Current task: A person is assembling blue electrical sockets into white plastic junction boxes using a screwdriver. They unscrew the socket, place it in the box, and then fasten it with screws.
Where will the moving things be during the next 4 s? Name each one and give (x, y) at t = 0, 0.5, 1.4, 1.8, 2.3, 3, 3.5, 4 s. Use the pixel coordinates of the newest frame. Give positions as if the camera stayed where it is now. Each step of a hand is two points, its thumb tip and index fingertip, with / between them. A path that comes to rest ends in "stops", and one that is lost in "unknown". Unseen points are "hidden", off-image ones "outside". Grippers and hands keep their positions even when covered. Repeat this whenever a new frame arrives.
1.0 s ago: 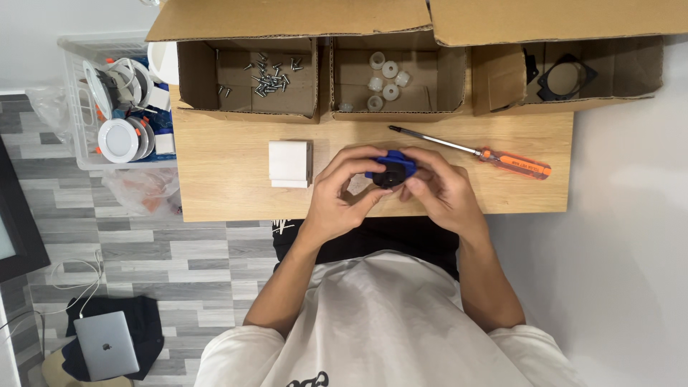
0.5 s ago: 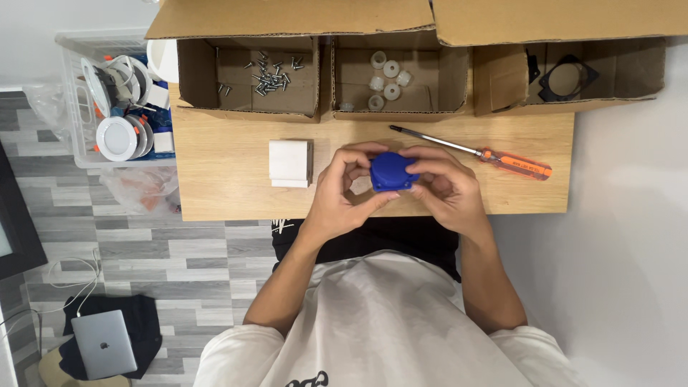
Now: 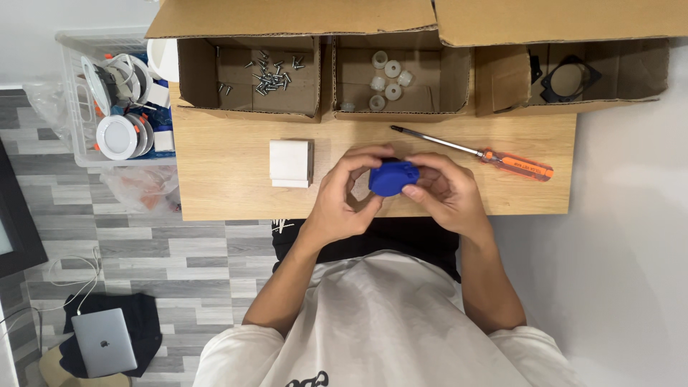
blue and black electrical socket: (393, 176) (395, 172) (393, 170) (393, 173) (396, 173) (376, 162) hidden hidden
left hand: (390, 189)/(382, 161) (397, 189)/(388, 149) (398, 192)/(381, 141) (399, 193)/(389, 151) (403, 202)/(388, 150) (379, 180)/(381, 143) outside unknown
right hand: (409, 189)/(411, 159) (401, 189)/(407, 173) (402, 185)/(409, 172) (409, 193)/(416, 151) (408, 189)/(418, 166) (410, 200)/(409, 173) (407, 209)/(400, 187) (404, 209)/(396, 192)

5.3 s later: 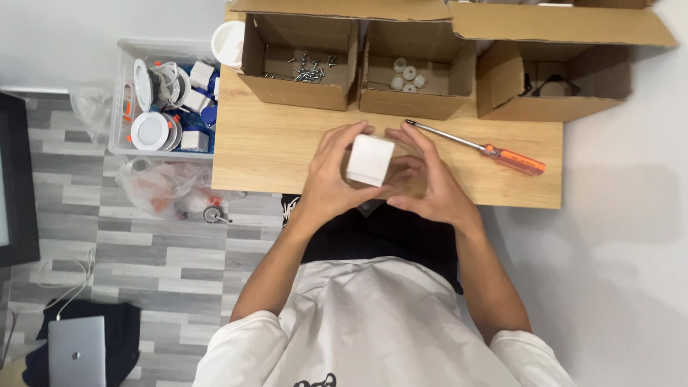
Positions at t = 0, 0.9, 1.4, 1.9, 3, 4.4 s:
white plastic junction box: (371, 160) (491, 24) outside outside outside outside
left hand: (392, 187)/(364, 122) (465, 90)/outside outside outside outside outside
right hand: (387, 202)/(404, 124) (518, 111)/outside outside (474, 25)/outside outside outside

